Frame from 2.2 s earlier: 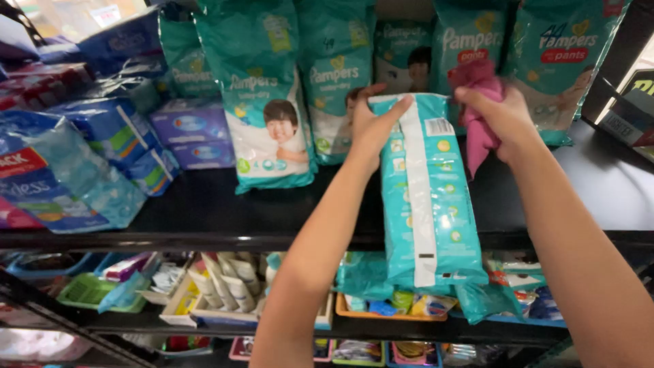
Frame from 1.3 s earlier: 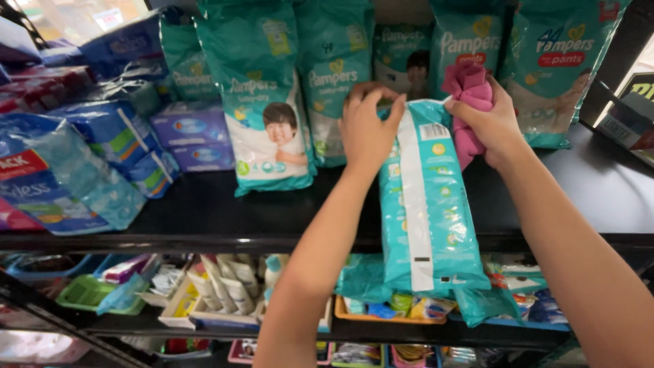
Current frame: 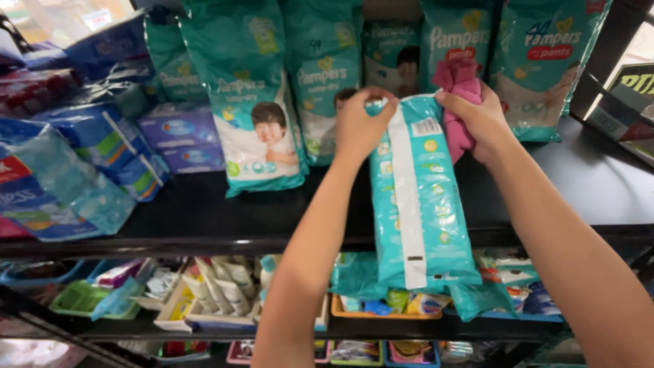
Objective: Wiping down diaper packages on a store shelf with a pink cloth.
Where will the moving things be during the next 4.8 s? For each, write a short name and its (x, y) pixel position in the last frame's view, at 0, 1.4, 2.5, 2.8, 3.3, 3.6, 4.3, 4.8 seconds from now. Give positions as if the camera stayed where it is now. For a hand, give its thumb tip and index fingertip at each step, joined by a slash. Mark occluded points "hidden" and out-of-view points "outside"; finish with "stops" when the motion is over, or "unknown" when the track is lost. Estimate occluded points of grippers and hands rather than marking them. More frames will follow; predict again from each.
teal Pampers diaper pack: (419, 190) (419, 192) (417, 194) (419, 201) (407, 176) (405, 179) (405, 191) (402, 187)
pink cloth: (458, 102) (455, 108) (388, 191) (392, 192) (399, 184) (409, 171) (389, 117) (399, 181)
left hand: (395, 102)/(389, 99) (387, 103)/(382, 97) (388, 107)/(372, 95) (385, 119)/(375, 103) (393, 150)/(385, 141) (393, 172)/(372, 136) (401, 189)/(379, 140) (374, 153)/(374, 145)
right hand: (441, 96)/(450, 83) (438, 108)/(444, 89) (394, 207)/(385, 189) (397, 205)/(391, 189) (402, 204)/(407, 179) (407, 186)/(399, 168) (381, 121)/(380, 110) (400, 202)/(402, 187)

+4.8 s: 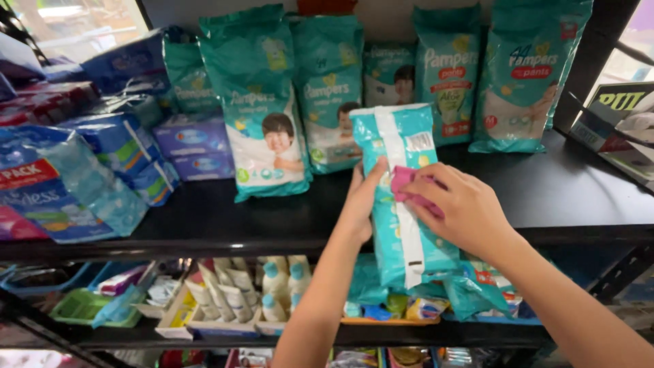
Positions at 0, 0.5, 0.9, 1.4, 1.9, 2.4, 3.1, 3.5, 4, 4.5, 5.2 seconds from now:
pink cloth: (407, 187) (399, 211) (393, 262) (408, 207) (399, 152) (388, 122) (400, 153) (413, 207) (402, 199) (409, 176) (414, 200)
left hand: (381, 161)/(379, 154) (373, 160)/(381, 154) (372, 161)/(378, 155) (376, 163)/(372, 153) (400, 174)/(375, 150) (410, 192)/(382, 149) (391, 172)/(377, 157) (384, 164)/(375, 157) stops
right hand: (407, 207)/(410, 193) (409, 234)/(401, 222) (405, 285)/(401, 279) (417, 230)/(411, 220) (406, 178)/(399, 160) (386, 130)/(391, 122) (403, 169)/(404, 156) (422, 235)/(413, 223) (411, 227)/(406, 216) (416, 201)/(413, 187) (421, 223)/(418, 214)

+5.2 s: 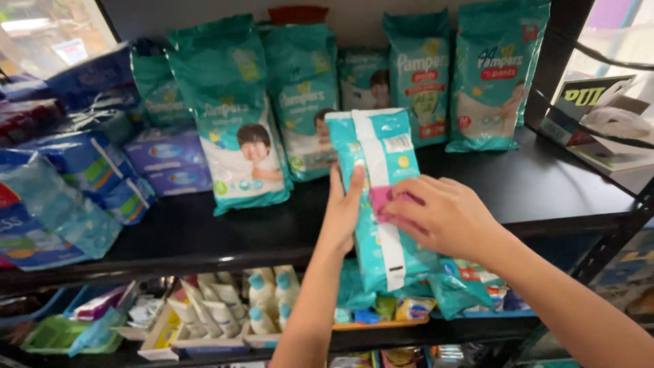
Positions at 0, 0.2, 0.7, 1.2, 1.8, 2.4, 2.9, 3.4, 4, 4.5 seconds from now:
pink cloth: (384, 202) (376, 231) (391, 228) (375, 170) (372, 214) (368, 156) (378, 165) (376, 180) (384, 254) (415, 197)
left hand: (357, 169)/(351, 157) (369, 173)/(351, 156) (369, 175)/(350, 155) (343, 167)/(341, 150) (340, 168)/(339, 153) (340, 168)/(337, 151) (340, 169)/(343, 151) (354, 172)/(347, 156) (364, 175)/(352, 161) (385, 193)/(353, 160)
right hand: (392, 225)/(389, 217) (387, 255)/(384, 243) (404, 252)/(396, 244) (378, 190)/(376, 175) (378, 236)/(378, 227) (370, 179)/(366, 166) (378, 186)/(381, 174) (375, 201)/(382, 189) (396, 277)/(384, 267) (415, 214)/(414, 203)

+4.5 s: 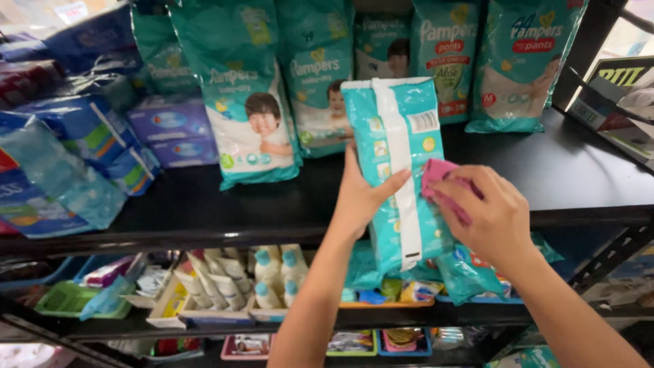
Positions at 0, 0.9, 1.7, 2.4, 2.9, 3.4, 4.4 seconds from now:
pink cloth: (439, 181) (427, 138) (426, 146) (408, 183) (432, 143) (402, 160) (397, 201)
left hand: (406, 174)/(372, 137) (404, 176)/(370, 133) (400, 171)/(375, 138) (390, 151)/(384, 133) (385, 148)/(383, 134) (371, 144)/(378, 135) (377, 143)/(379, 132)
right hand: (437, 198)/(438, 187) (423, 163)/(422, 147) (423, 164)/(427, 151) (419, 203)/(411, 192) (430, 160)/(435, 142) (406, 179)/(409, 168) (403, 223)/(402, 210)

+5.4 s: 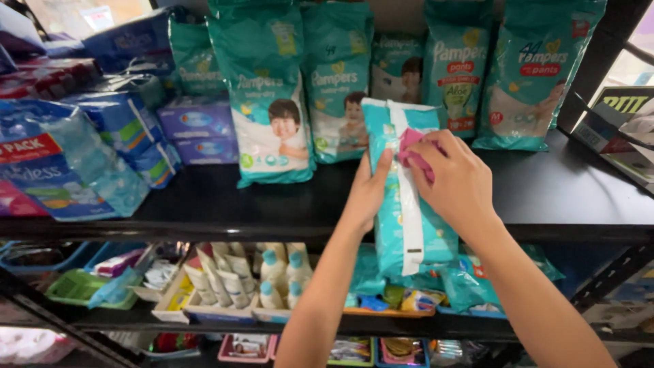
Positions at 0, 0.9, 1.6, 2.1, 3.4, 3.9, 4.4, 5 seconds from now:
teal Pampers diaper pack: (412, 184) (410, 186) (411, 182) (411, 182) (407, 180) (409, 169) (432, 165) (437, 178)
pink cloth: (412, 147) (413, 205) (425, 185) (417, 136) (415, 164) (447, 177) (470, 194) (464, 153)
left hand: (387, 153)/(389, 141) (387, 155)/(392, 146) (381, 153)/(387, 145) (383, 154)/(389, 142) (377, 150)/(376, 139) (382, 157)/(388, 133) (423, 154)/(432, 120) (413, 158)/(416, 128)
right hand: (412, 164)/(413, 152) (413, 229)/(413, 216) (426, 202)/(428, 189) (416, 156)/(416, 141) (413, 183)/(415, 164) (438, 157)/(441, 144) (443, 173)/(446, 123) (450, 144)/(436, 134)

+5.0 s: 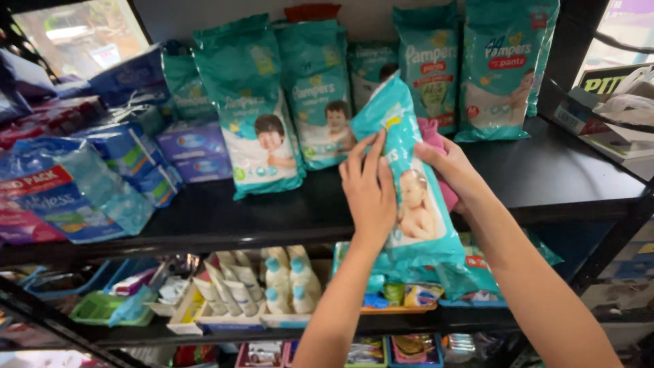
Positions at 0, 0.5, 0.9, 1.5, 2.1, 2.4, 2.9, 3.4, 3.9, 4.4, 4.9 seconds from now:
teal Pampers diaper pack: (411, 179) (406, 173) (378, 174) (379, 176) (381, 186) (381, 180) (378, 181) (379, 176) (381, 176) (383, 177) (383, 187)
pink cloth: (436, 153) (443, 137) (417, 161) (367, 160) (361, 191) (364, 206) (368, 218) (363, 137) (367, 100) (406, 129) (393, 197)
left hand: (384, 161)/(383, 134) (367, 153)/(372, 147) (344, 151)/(357, 146) (345, 161)/(351, 150) (345, 164)/(355, 159) (343, 162)/(356, 155) (346, 162)/(343, 147) (350, 165)/(342, 143) (350, 163)/(342, 144) (354, 163)/(348, 144) (354, 160)/(355, 152)
right hand: (420, 146)/(410, 138) (430, 151)/(413, 143) (404, 166)/(419, 142) (371, 181)/(368, 166) (370, 214)/(365, 202) (369, 232)/(366, 219) (380, 240)/(371, 229) (365, 159)/(362, 145) (367, 120)/(367, 108) (406, 149)/(405, 131) (396, 218)/(392, 201)

